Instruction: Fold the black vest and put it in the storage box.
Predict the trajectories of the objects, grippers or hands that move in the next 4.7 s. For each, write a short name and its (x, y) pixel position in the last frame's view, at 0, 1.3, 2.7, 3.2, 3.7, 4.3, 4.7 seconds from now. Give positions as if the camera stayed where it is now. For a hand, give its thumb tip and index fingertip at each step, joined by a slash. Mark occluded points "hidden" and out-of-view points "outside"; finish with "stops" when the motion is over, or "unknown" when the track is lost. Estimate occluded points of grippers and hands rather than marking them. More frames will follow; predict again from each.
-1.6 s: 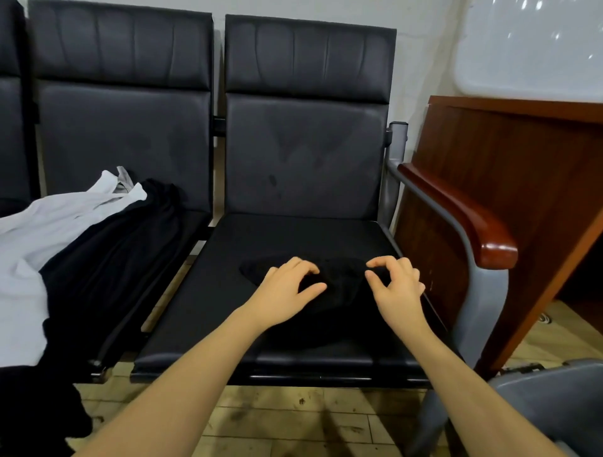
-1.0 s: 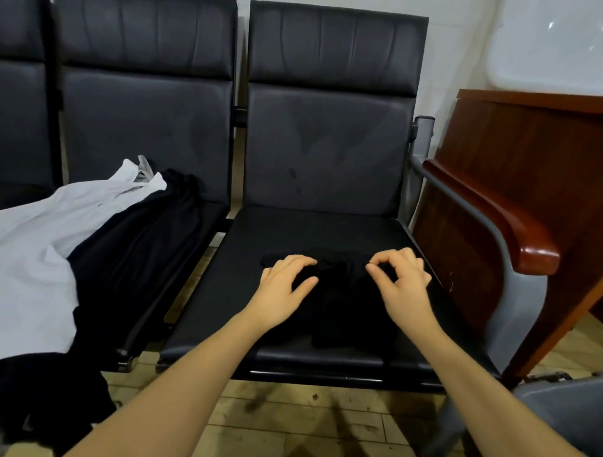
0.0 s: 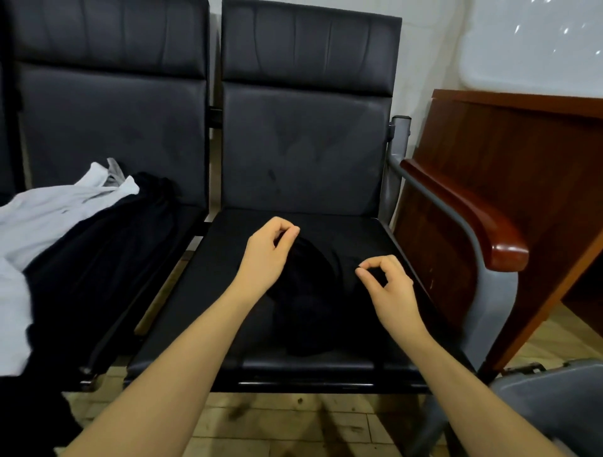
black vest: (318, 297) (298, 300) (297, 307) (295, 294) (286, 255) (292, 267) (293, 270)
left hand: (297, 228)/(299, 236) (268, 310)/(271, 291) (234, 247)/(246, 237) (243, 176)/(247, 175) outside/(211, 8) (238, 140)/(224, 131) (206, 151)/(202, 149)
right hand: (356, 269)/(357, 269) (330, 286)/(330, 290) (355, 298)/(348, 285) (375, 203)/(372, 198) outside (446, 87)/(418, 100) (393, 189)/(404, 178)

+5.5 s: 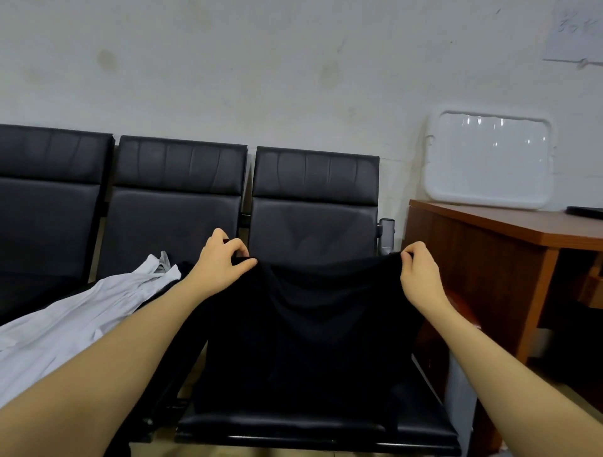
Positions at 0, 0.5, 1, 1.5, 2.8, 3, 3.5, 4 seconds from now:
black vest: (311, 337) (312, 338) (330, 342) (335, 389) (297, 430) (297, 428) (293, 437) (291, 431)
left hand: (254, 260)/(247, 256) (240, 247)/(238, 249) (259, 187)/(258, 187) (248, 246)/(246, 249) (237, 361)/(238, 359) (234, 358)/(235, 360) (234, 352)/(235, 353) (230, 354)/(224, 357)
right hand: (404, 253)/(400, 259) (401, 253)/(400, 253) (433, 193)/(429, 193) (419, 254)/(419, 253) (351, 349)/(351, 347) (352, 349)/(352, 347) (342, 354)/(340, 351) (344, 352)/(344, 349)

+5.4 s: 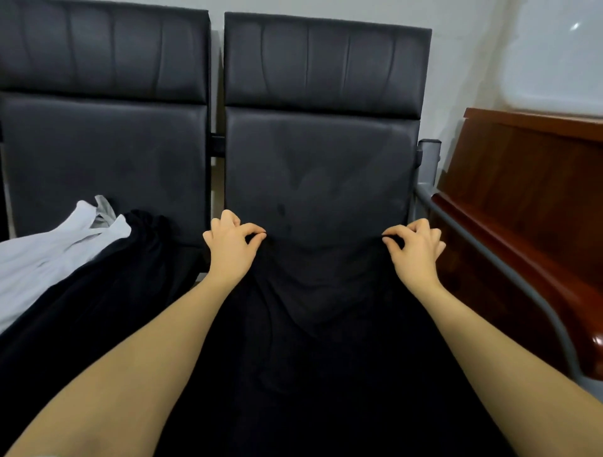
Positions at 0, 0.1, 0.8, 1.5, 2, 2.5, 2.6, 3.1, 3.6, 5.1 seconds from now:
black vest: (325, 353) (326, 346) (333, 416) (332, 409) (325, 394) (325, 394) (325, 394) (315, 412) (315, 413) (325, 433)
left hand: (262, 229)/(261, 229) (262, 221)/(261, 221) (226, 321)/(218, 327) (294, 416)/(283, 394) (288, 411)/(277, 364) (210, 403)/(198, 359) (194, 407)/(179, 365) (135, 447)/(142, 426) (157, 438)/(158, 411) (119, 423)/(105, 437)
right hand: (387, 236)/(385, 234) (390, 233)/(389, 230) (438, 351)/(435, 354) (384, 427)/(386, 382) (370, 408)/(373, 368) (253, 398)/(257, 354) (249, 406)/(253, 362) outside/(159, 446) (198, 407)/(190, 410) (245, 438)/(238, 395)

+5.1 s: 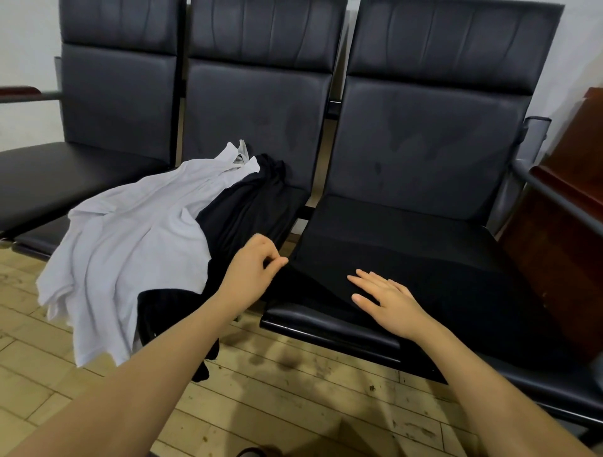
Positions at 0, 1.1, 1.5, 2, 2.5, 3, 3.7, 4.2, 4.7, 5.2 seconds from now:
black vest: (410, 306) (397, 295) (377, 289) (390, 293) (424, 301) (438, 307) (422, 305) (418, 302) (412, 296) (414, 295)
left hand: (284, 259)/(276, 265) (316, 251)/(308, 229) (315, 227)/(317, 209) (383, 226)/(387, 200) (462, 259)/(464, 228) (447, 252)/(451, 236) (423, 261)/(425, 258) (418, 260)/(420, 255) (401, 264)/(400, 252) (395, 278)/(394, 266)
right hand: (354, 295)/(347, 274) (416, 279)/(416, 261) (390, 272)/(392, 254) (407, 275)/(405, 259) (458, 290)/(449, 279) (481, 281)/(476, 278) (488, 261)/(490, 263) (443, 265)/(439, 256) (421, 254)/(419, 245) (412, 261)/(413, 255)

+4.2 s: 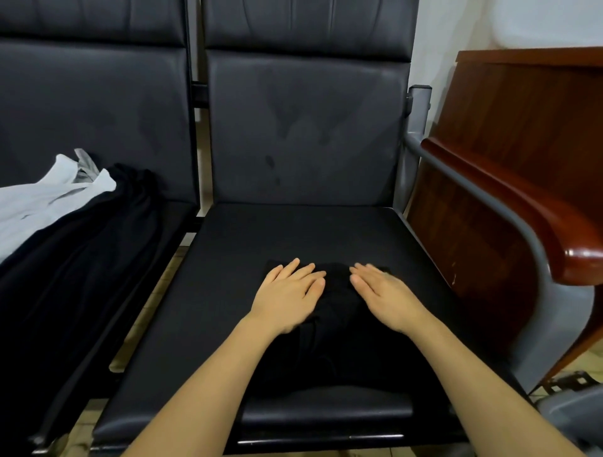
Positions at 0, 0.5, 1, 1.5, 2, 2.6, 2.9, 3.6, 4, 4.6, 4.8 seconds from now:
black vest: (332, 325) (320, 328) (319, 331) (364, 345) (329, 329) (339, 339) (346, 347) (341, 344) (346, 359) (328, 328) (328, 331)
left hand: (321, 277)/(326, 265) (298, 292)/(298, 272) (288, 318)/(291, 295) (353, 323)/(358, 312) (323, 359)/(307, 308) (325, 364)/(329, 344) (330, 353)/(333, 348) (327, 366)/(317, 322) (320, 354)/(311, 329) (278, 297)/(280, 269) (280, 293)/(284, 268)
right hand: (351, 274)/(347, 260) (320, 272)/(319, 258) (310, 286)/(310, 277) (402, 279)/(388, 303) (361, 335)/(361, 304) (385, 373)/(382, 366) (406, 341)/(399, 340) (415, 362)/(391, 339) (400, 368)/(393, 385) (368, 308)/(376, 275) (366, 314)/(362, 280)

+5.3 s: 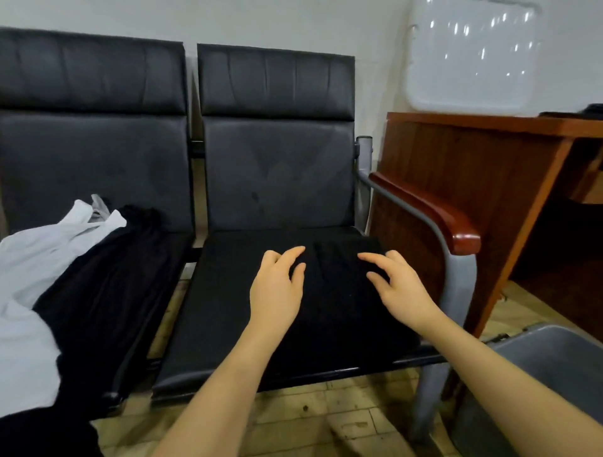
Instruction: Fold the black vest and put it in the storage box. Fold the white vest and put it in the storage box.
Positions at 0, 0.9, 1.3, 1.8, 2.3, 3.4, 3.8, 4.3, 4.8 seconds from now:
black vest: (339, 302) outside (590, 455) (582, 441) outside hidden hidden hidden hidden
white vest: (33, 278) (33, 278) (33, 278) (33, 278) (33, 278) (33, 278) (33, 278) outside outside
left hand: (300, 259)/(299, 240) (593, 328)/(597, 312) (563, 402)/(566, 392) (567, 406)/(564, 382) (551, 332)/(548, 307) (29, 316)/(31, 294) outside outside/(11, 322) outside
right hand: (369, 270)/(360, 251) outside outside outside (590, 353)/(587, 336) (90, 284)/(95, 269) (20, 334)/(25, 329) (62, 275)/(50, 276) (57, 256)/(48, 260)

